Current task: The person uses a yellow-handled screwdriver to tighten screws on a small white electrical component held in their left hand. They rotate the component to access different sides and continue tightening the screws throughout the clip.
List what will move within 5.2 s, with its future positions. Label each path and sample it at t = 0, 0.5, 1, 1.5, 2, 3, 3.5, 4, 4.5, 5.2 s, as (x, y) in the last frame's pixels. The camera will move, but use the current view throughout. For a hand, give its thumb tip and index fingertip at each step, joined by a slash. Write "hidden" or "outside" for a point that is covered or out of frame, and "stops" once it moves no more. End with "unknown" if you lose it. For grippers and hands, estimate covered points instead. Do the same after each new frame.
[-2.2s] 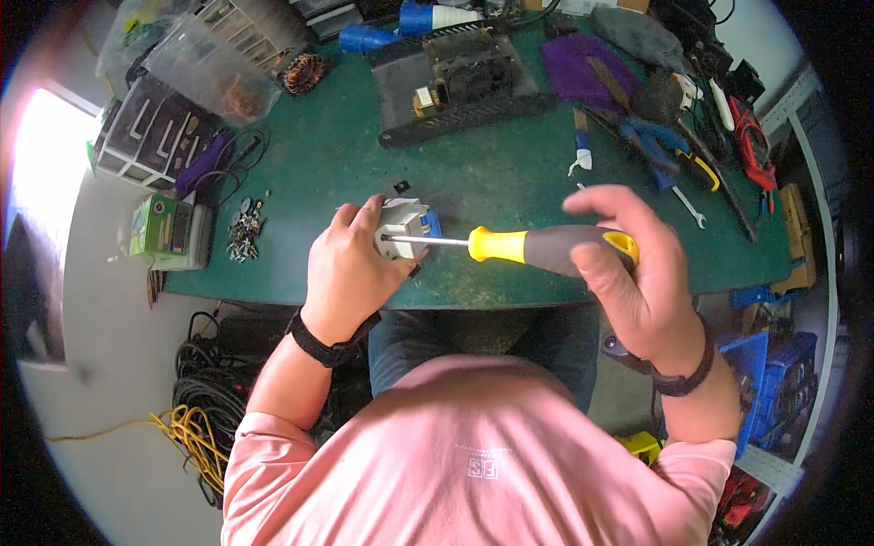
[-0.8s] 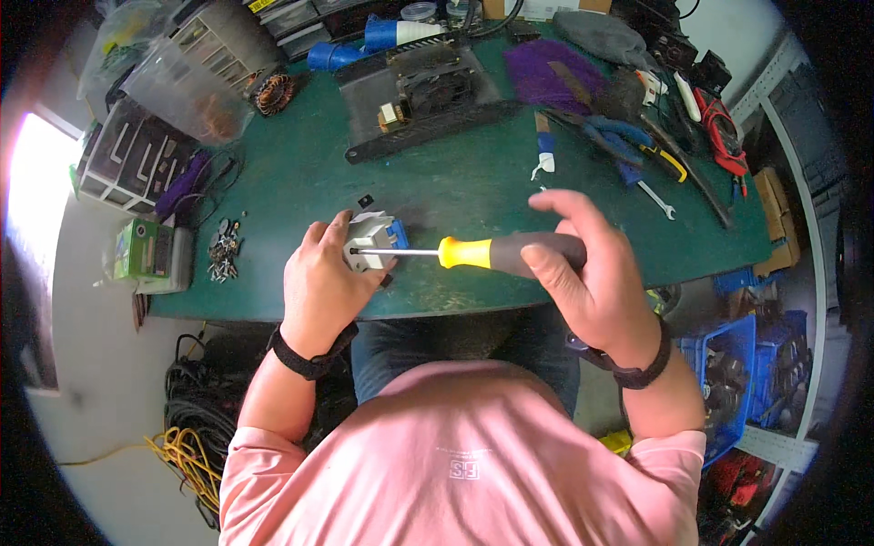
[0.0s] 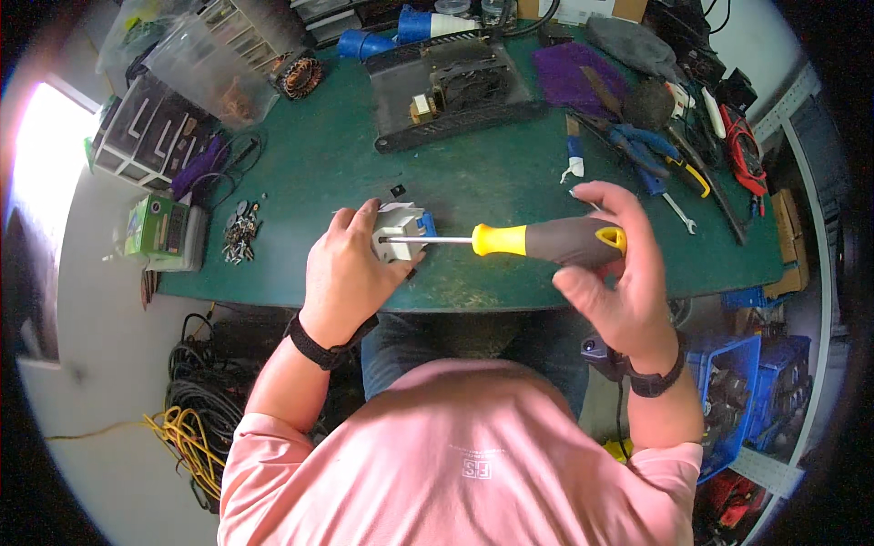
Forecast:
yellow and gray screwdriver: (508, 242) (512, 239) (521, 235) (536, 238) (531, 239) (514, 254) (521, 243) (524, 240) (581, 226) (583, 240)
white circuit breaker with blue switch and black bracket: (402, 232) (399, 233) (403, 233) (404, 245) (400, 249) (383, 252) (384, 251) (385, 254) (335, 226) (351, 213)
left hand: (408, 256)/(374, 201) (401, 268)/(378, 204) (392, 264)/(379, 212) (396, 269)/(382, 225) (394, 273)/(381, 232) (374, 276)/(360, 236) (374, 273)/(361, 236) (373, 275)/(361, 240) (338, 251)/(317, 221) (358, 237)/(350, 189)
right hand: (558, 259)/(580, 205) (569, 257)/(588, 200) (592, 234)/(590, 205) (598, 246)/(600, 207) (593, 248)/(596, 204) (572, 255)/(589, 188) (582, 257)/(596, 190) (583, 233)/(594, 193) (651, 239)/(661, 210) (620, 257)/(634, 232)

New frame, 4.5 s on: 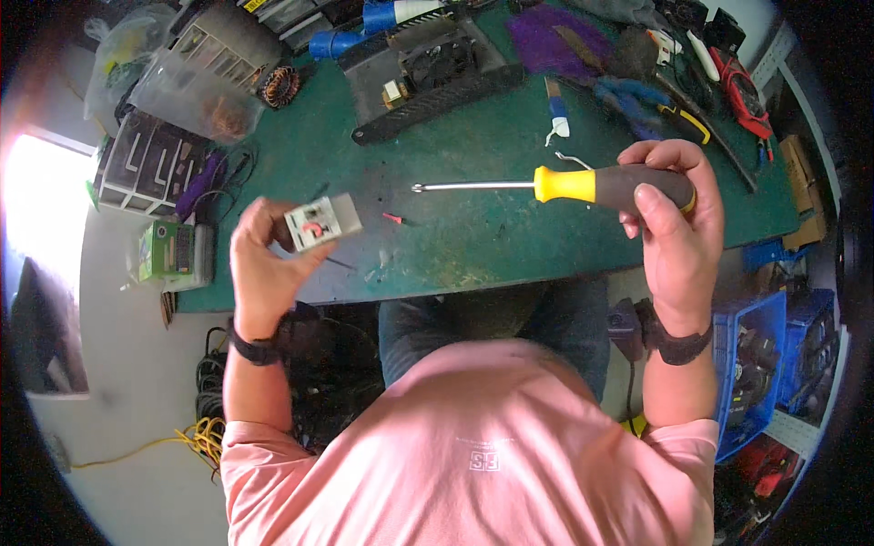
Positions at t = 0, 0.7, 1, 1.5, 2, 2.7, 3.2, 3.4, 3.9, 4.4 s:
yellow and gray screwdriver: (560, 184) (570, 201) (528, 189) (517, 197) (490, 260) (478, 275) (501, 256) (527, 238) (484, 262) (454, 258)
white circuit breaker with blue switch and black bracket: (322, 221) (339, 206) (322, 209) (276, 214) (288, 209) (246, 260) (278, 269) (303, 235) (298, 212) (316, 209)
left hand: (328, 245)/(303, 218) (349, 229)/(335, 183) (328, 225)/(310, 192) (220, 205)/(244, 182) (241, 194)/(268, 171) (217, 217)/(259, 199) (225, 229)/(285, 212) (244, 204)/(273, 184) (248, 193)/(273, 178) (254, 186)/(281, 163)
right hand: (641, 189)/(649, 156) (614, 215)/(626, 186) (569, 221)/(576, 190) (560, 236)/(560, 199) (557, 288)/(559, 245) (549, 311)/(553, 259) (568, 294)/(573, 251) (592, 283)/(594, 240) (555, 296)/(557, 251) (525, 283)/(524, 242)

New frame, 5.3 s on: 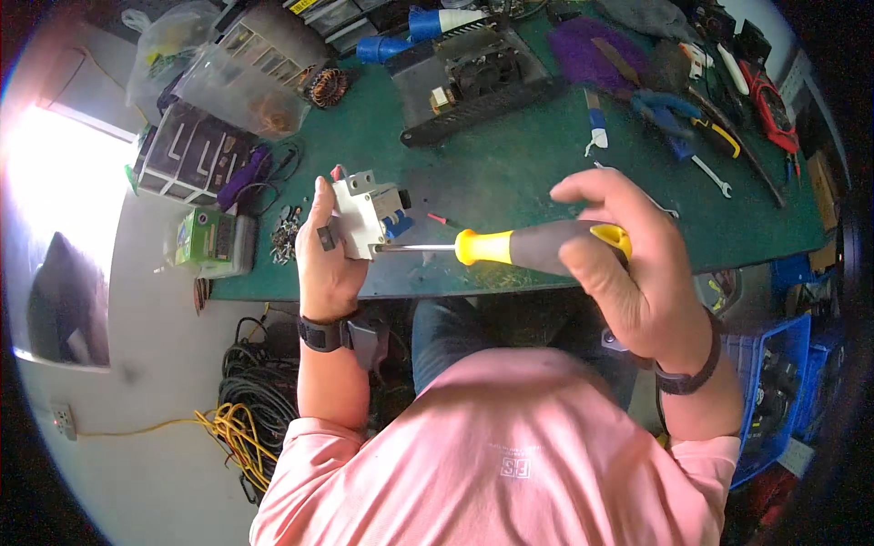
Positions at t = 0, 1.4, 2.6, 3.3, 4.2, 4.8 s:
yellow and gray screwdriver: (503, 247) (505, 224) (499, 210) (495, 200) (497, 203) (495, 231)
left hand: (314, 181)/(343, 167) (324, 177)/(350, 170) (334, 177)/(360, 171) (338, 181)/(366, 182) stops
right hand: (539, 284)/(562, 213) (545, 225)/(555, 154) (534, 204)/(548, 136) (541, 187)/(548, 129) (542, 198)/(548, 161) (526, 237)/(544, 174)

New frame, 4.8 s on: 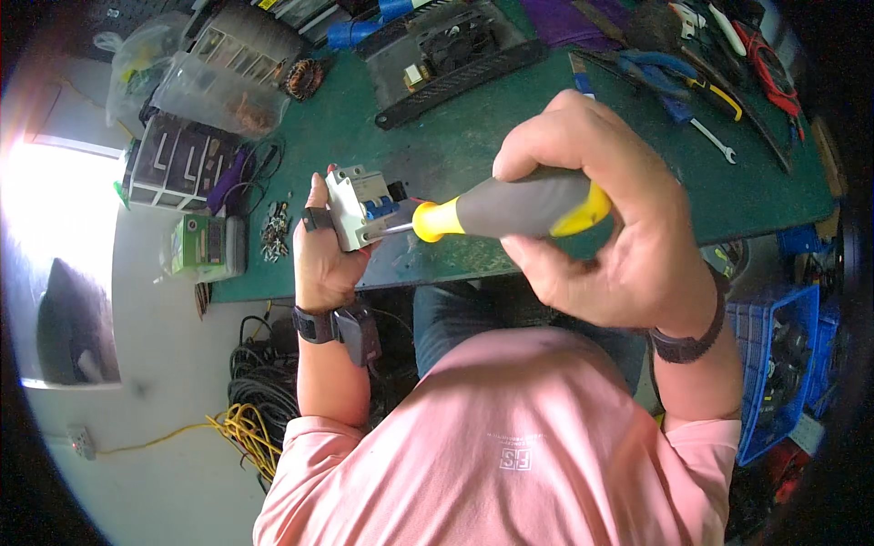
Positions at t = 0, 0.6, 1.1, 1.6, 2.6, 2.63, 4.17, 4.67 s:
yellow and gray screwdriver: (459, 216) (466, 214) (459, 210) (459, 217) (444, 230) (439, 231) (441, 208) (428, 218)
right hand: (496, 219)/(510, 144) (516, 222)/(524, 149) (513, 225)/(517, 148) (518, 222)/(514, 146) (506, 245)/(493, 178) (498, 246)/(488, 177) (501, 222)/(492, 154) (492, 215)/(467, 167)

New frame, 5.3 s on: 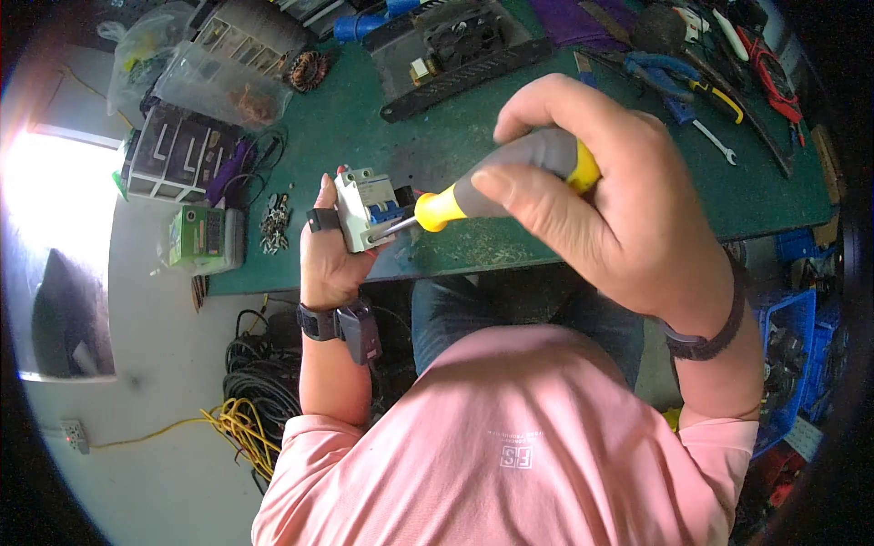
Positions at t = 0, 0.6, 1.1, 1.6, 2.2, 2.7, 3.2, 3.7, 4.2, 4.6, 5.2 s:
yellow and gray screwdriver: (456, 202) (457, 197) (468, 216) (516, 188) (479, 198) (476, 213) (474, 172) (478, 175) (468, 186) (485, 194) (493, 188)
white circuit breaker with blue switch and black bracket: (367, 209) (346, 199) (356, 198) (347, 192) (352, 197) (348, 199) (371, 204) (375, 207) (374, 207) (374, 209) (361, 205)
left hand: (322, 176)/(348, 166) (301, 168)/(327, 159) (312, 167)/(342, 162) (309, 163)/(339, 157) (306, 165)/(340, 161) (290, 173)/(316, 153) (326, 169)/(353, 164) (330, 171)/(358, 167) (332, 172)/(358, 164) (328, 173)/(353, 167) (312, 170)/(338, 165)
right hand: (506, 197)/(513, 118) (512, 219)/(510, 162) (550, 249)/(536, 235) (592, 228)/(603, 179) (556, 232)/(565, 169) (533, 222)/(542, 158) (520, 158)/(523, 88) (516, 150)/(515, 89) (505, 190)/(511, 104) (526, 165)/(529, 112) (527, 175)/(533, 117)

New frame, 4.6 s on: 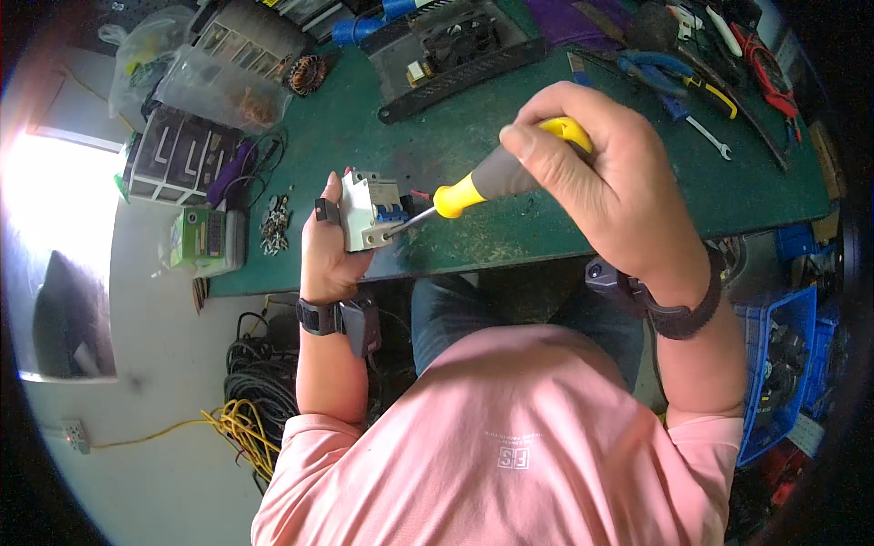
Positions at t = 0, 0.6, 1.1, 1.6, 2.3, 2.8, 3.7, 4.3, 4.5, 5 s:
yellow and gray screwdriver: (474, 188) (483, 184) (527, 181) (569, 165) (571, 172) (572, 157) (539, 153) (521, 160) stops
white circuit breaker with blue switch and black bracket: (371, 209) (359, 205) (356, 194) (344, 166) (346, 156) (306, 150) (317, 211) (391, 236) (405, 244) (421, 221)
left hand: (327, 174)/(351, 168) (310, 172)/(336, 166) (312, 156)/(342, 155) (350, 146)/(327, 145) (350, 135)/(319, 132) (281, 109)/(308, 124) (272, 157)/(323, 160) (343, 238)/(396, 181) (381, 267)/(418, 201) (447, 265)/(423, 189)
right hand: (515, 161)/(517, 109) (518, 172)/(524, 115) (569, 169)/(576, 139) (618, 181)/(627, 148) (620, 178)/(630, 145) (608, 177)/(625, 154) (567, 192)/(563, 157) (417, 281)/(414, 185) (426, 260)/(420, 209) (447, 233)/(446, 195)

